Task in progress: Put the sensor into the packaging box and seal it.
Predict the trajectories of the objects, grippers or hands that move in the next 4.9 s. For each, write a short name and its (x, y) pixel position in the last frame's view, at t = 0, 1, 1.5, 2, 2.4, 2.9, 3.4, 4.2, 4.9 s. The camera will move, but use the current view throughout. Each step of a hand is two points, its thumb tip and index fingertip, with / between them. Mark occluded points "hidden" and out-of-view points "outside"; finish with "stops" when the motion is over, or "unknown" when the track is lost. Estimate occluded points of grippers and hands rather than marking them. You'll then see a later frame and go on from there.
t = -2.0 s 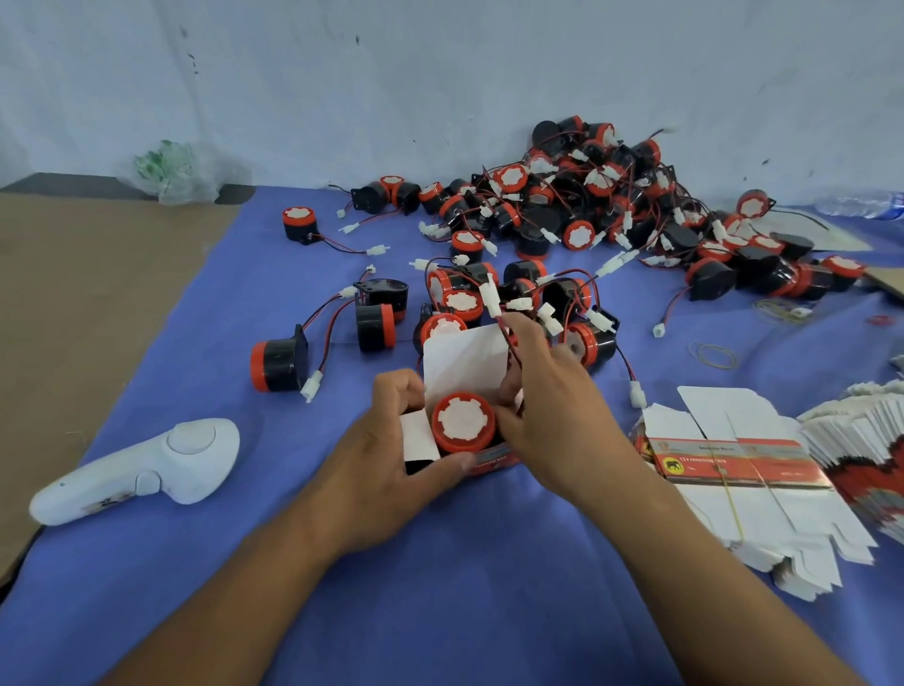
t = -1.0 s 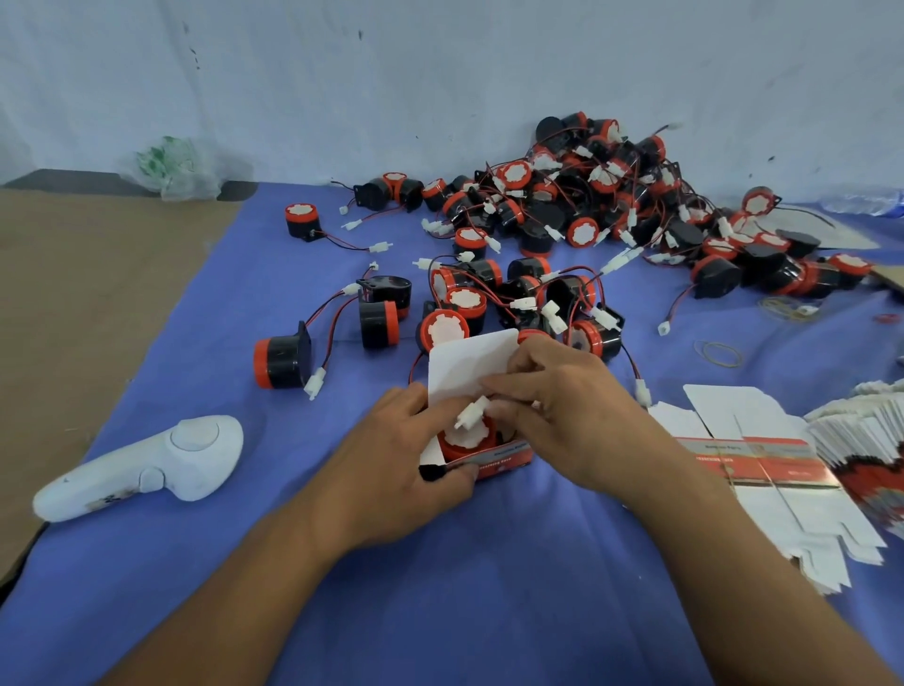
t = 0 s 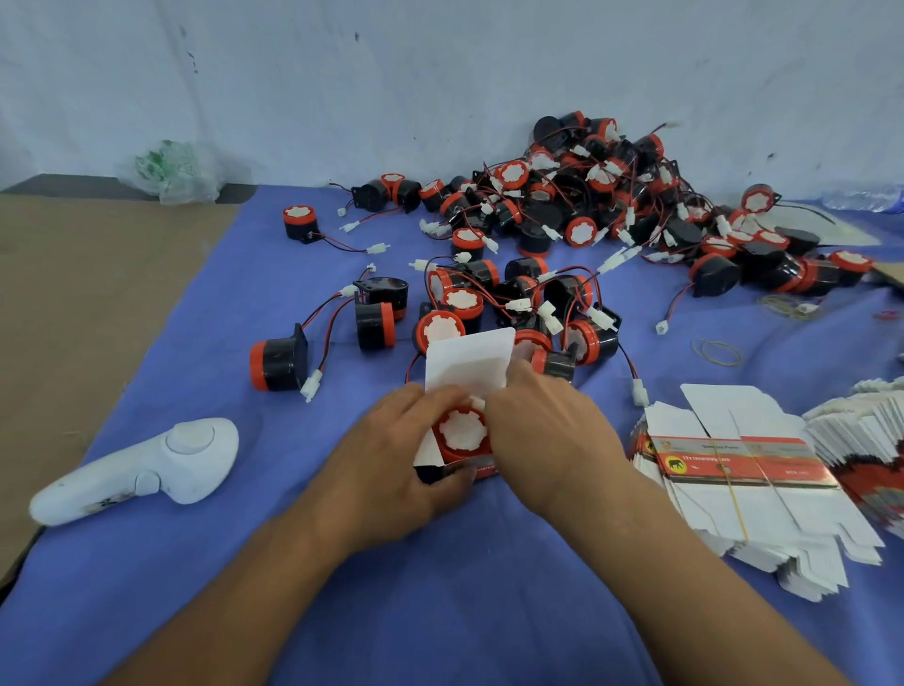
red and white packaging box: (465, 424) (482, 426) (480, 426) (482, 426) (488, 416) (486, 399) (465, 404) (469, 412) (459, 426)
red and black wired sensor: (463, 431) (474, 435) (473, 434) (476, 436) (477, 420) (486, 403) (465, 403) hidden hidden
left hand: (477, 469)/(473, 397) (476, 465)/(488, 399) (474, 465)/(482, 396) (480, 475)/(484, 404) (470, 433)/(455, 376) (474, 423)/(476, 404) (455, 422)/(458, 405) (462, 427)/(465, 376) (437, 397)/(449, 366)
right hand: (510, 408)/(494, 405) (513, 411)/(507, 420) (507, 426)/(518, 444) (500, 439)/(523, 448) (494, 434)/(513, 436) (494, 408)/(538, 365) (481, 400)/(487, 402) (477, 422)/(462, 378) (475, 393)/(452, 385)

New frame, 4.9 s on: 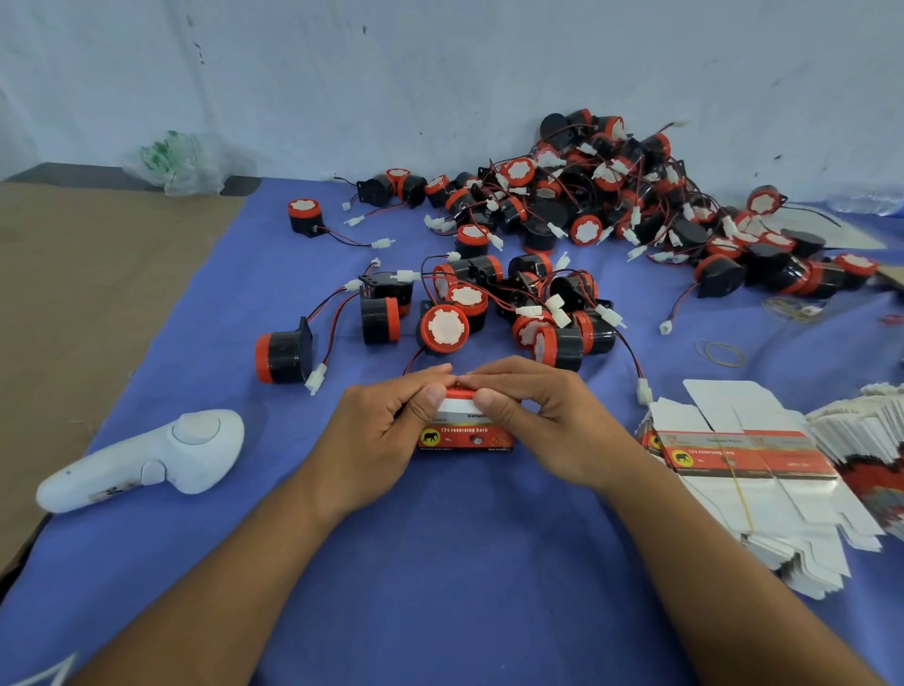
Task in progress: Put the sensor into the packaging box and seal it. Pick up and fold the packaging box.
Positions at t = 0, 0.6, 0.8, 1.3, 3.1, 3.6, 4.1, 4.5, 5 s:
red and white packaging box: (463, 421) (462, 420) (458, 423) (459, 424) (493, 383) hidden hidden hidden hidden
red and white packaging box: (743, 454) (743, 454) (743, 454) (743, 454) (743, 454) (743, 454) (743, 454) (765, 444) (882, 446)
left hand: (442, 392)/(455, 362) (461, 430)/(455, 358) (441, 403)/(454, 364) (440, 404)/(450, 378) (458, 422)/(442, 354) unknown
right hand: (480, 389)/(458, 381) (471, 410)/(452, 385) (471, 409)/(452, 377) (472, 407)/(452, 384) (482, 410)/(499, 358) unknown

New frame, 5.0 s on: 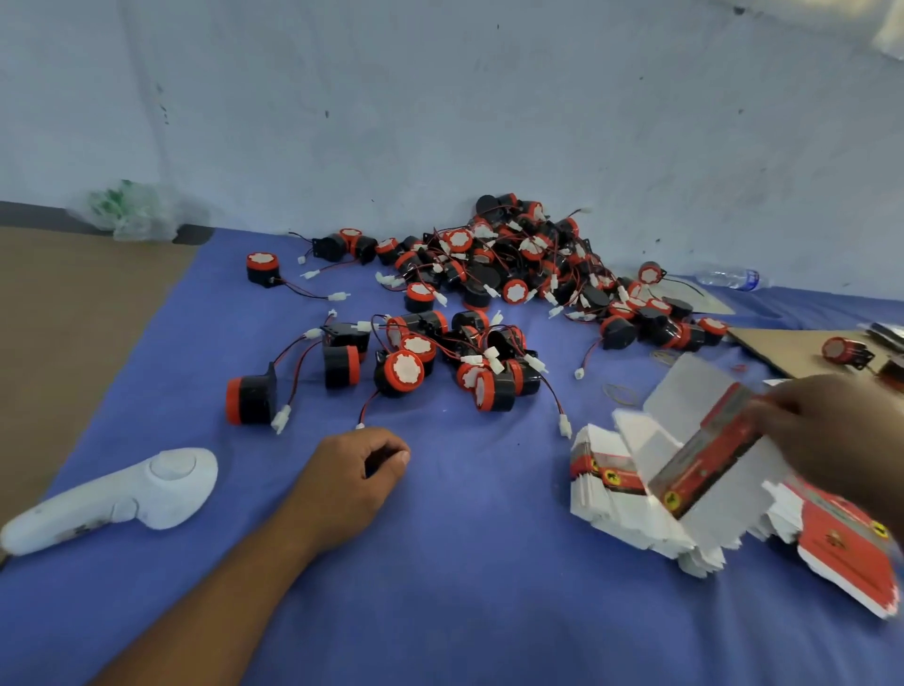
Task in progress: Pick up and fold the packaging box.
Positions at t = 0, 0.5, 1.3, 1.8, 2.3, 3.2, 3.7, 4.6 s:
red and white packaging box: (706, 453) (620, 383) (411, 413) (419, 400) (407, 394) (447, 442) (427, 449) (433, 449)
left hand: (402, 455)/(409, 460) (408, 438)/(414, 429) (433, 440)/(388, 364) (401, 420)/(429, 389) (426, 444)/(395, 361) (417, 462)/(423, 382) (413, 425)/(414, 401) (426, 433)/(429, 417)
right hand: (739, 404)/(748, 440) (659, 349)/(647, 356) (430, 455)/(408, 426) (441, 433)/(427, 444) (434, 434)/(419, 399) (459, 417)/(446, 380) (454, 429)/(441, 378) (447, 427)/(429, 417)

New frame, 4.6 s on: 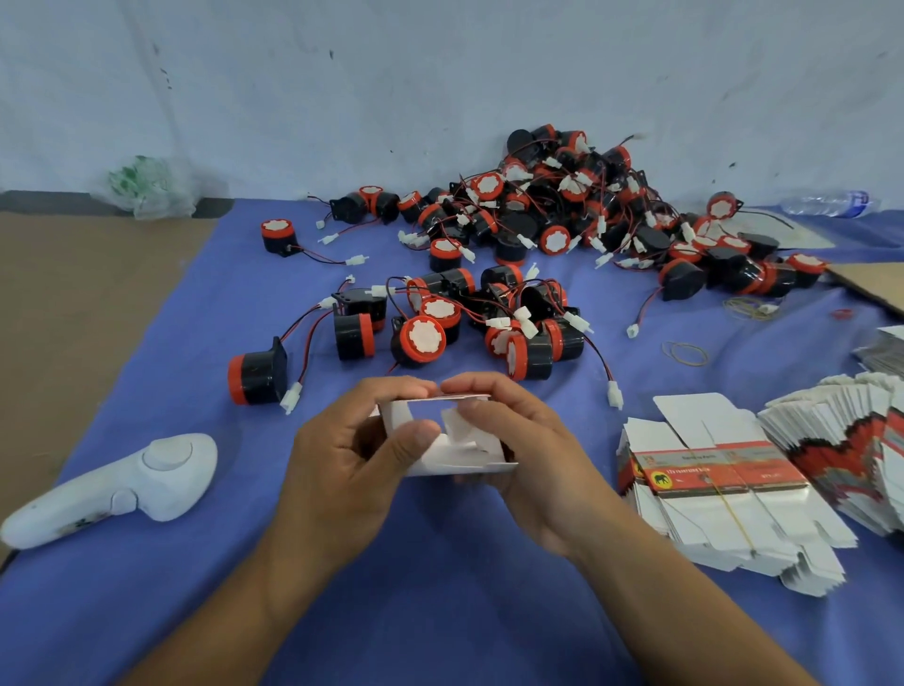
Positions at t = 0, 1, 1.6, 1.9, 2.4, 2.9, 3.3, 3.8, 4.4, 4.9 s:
red and white packaging box: (445, 433) (423, 422) (444, 440) (439, 442) (457, 464) (453, 454) (454, 454) (449, 456) (446, 459) (440, 458)
left hand: (430, 417)/(437, 395) (389, 393)/(409, 386) (409, 392)/(443, 375) (444, 445)/(463, 398) (498, 515)/(464, 379) (491, 498)/(452, 386) (512, 519)/(478, 400) (491, 514)/(454, 392) (481, 502)/(455, 392) (464, 475)/(466, 400)
right hand: (461, 407)/(439, 394) (430, 416)/(411, 380) (424, 424)/(442, 368) (473, 358)/(411, 379) (431, 440)/(422, 415) (451, 437)/(423, 415) (439, 464)/(423, 419) (444, 458)/(415, 401) (449, 426)/(446, 370) (453, 417)/(432, 378)

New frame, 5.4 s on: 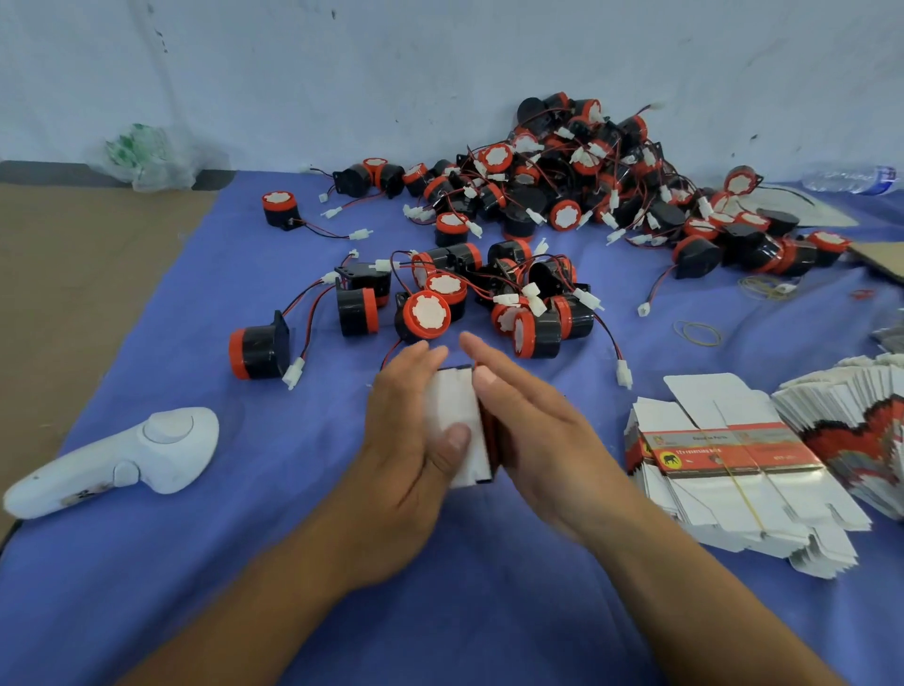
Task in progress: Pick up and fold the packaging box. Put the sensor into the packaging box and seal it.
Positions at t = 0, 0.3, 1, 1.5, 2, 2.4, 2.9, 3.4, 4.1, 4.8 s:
red and white packaging box: (460, 426) (450, 398) (456, 373) (448, 373) (390, 359) (408, 347) (368, 342) (414, 405) (437, 423) (434, 413)
red and black wired sensor: (422, 317) (422, 317) (422, 317) (422, 317) (422, 317) (422, 317) (422, 317) (443, 273) (326, 403) (426, 414)
left hand: (465, 419)/(454, 351) (465, 418)/(445, 385) (421, 412)/(431, 358) (395, 387)/(421, 347) (314, 332)/(400, 325) (331, 327)/(396, 319) (291, 335)/(309, 348) (371, 368)/(352, 386) (394, 404)/(394, 388) (381, 367)/(400, 352)
right hand: (464, 387)/(456, 328) (462, 447)/(451, 329) (484, 364)/(509, 322) (491, 358)/(456, 348) (464, 378)/(447, 366) (474, 359)/(458, 356) (442, 401)/(452, 339) (450, 300)/(465, 259) (447, 418)/(415, 389) (440, 442)/(424, 417)

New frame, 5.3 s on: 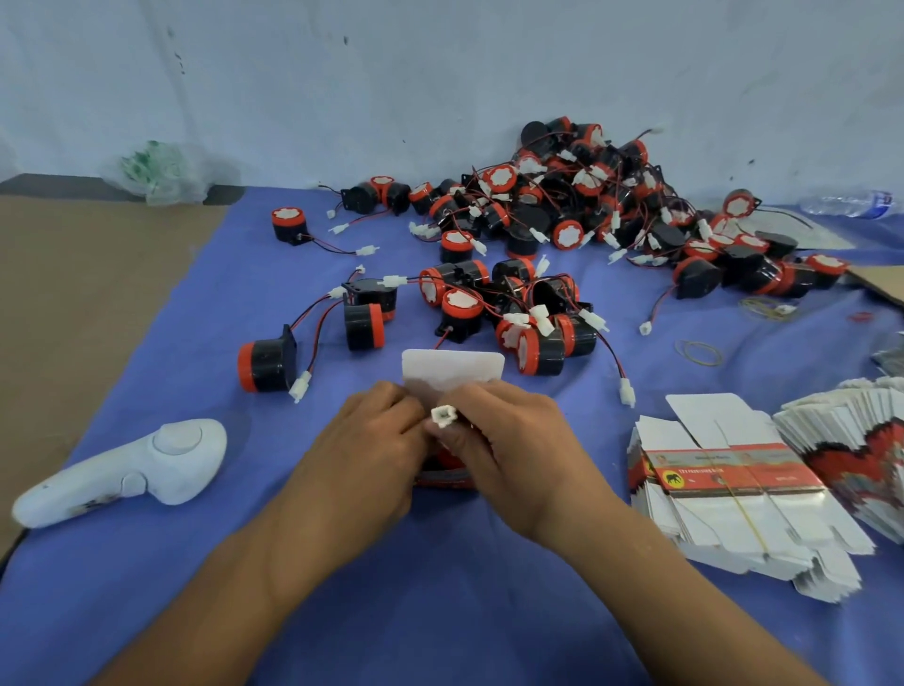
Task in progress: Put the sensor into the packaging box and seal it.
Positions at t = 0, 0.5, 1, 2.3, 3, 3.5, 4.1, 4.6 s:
red and white packaging box: (448, 437) (449, 439) (461, 443) (452, 445) (454, 452) (462, 445) (478, 444) (471, 453)
red and black wired sensor: (446, 453) (455, 450) (458, 453) hidden hidden (470, 464) (491, 445) (472, 463)
left hand: (393, 449)/(417, 448) (429, 451)/(416, 477) (432, 465)/(420, 484) (440, 438)/(444, 428) (423, 466)/(460, 448) (459, 478)/(445, 433) (464, 449)/(466, 434) (449, 448)/(463, 404)
right hand: (438, 414)/(455, 429) (471, 436)/(455, 427) (471, 443)/(465, 442) (451, 442)/(451, 451) (451, 453)/(426, 459) (465, 446)/(449, 461) (523, 390)/(519, 396) (479, 440)/(470, 410)

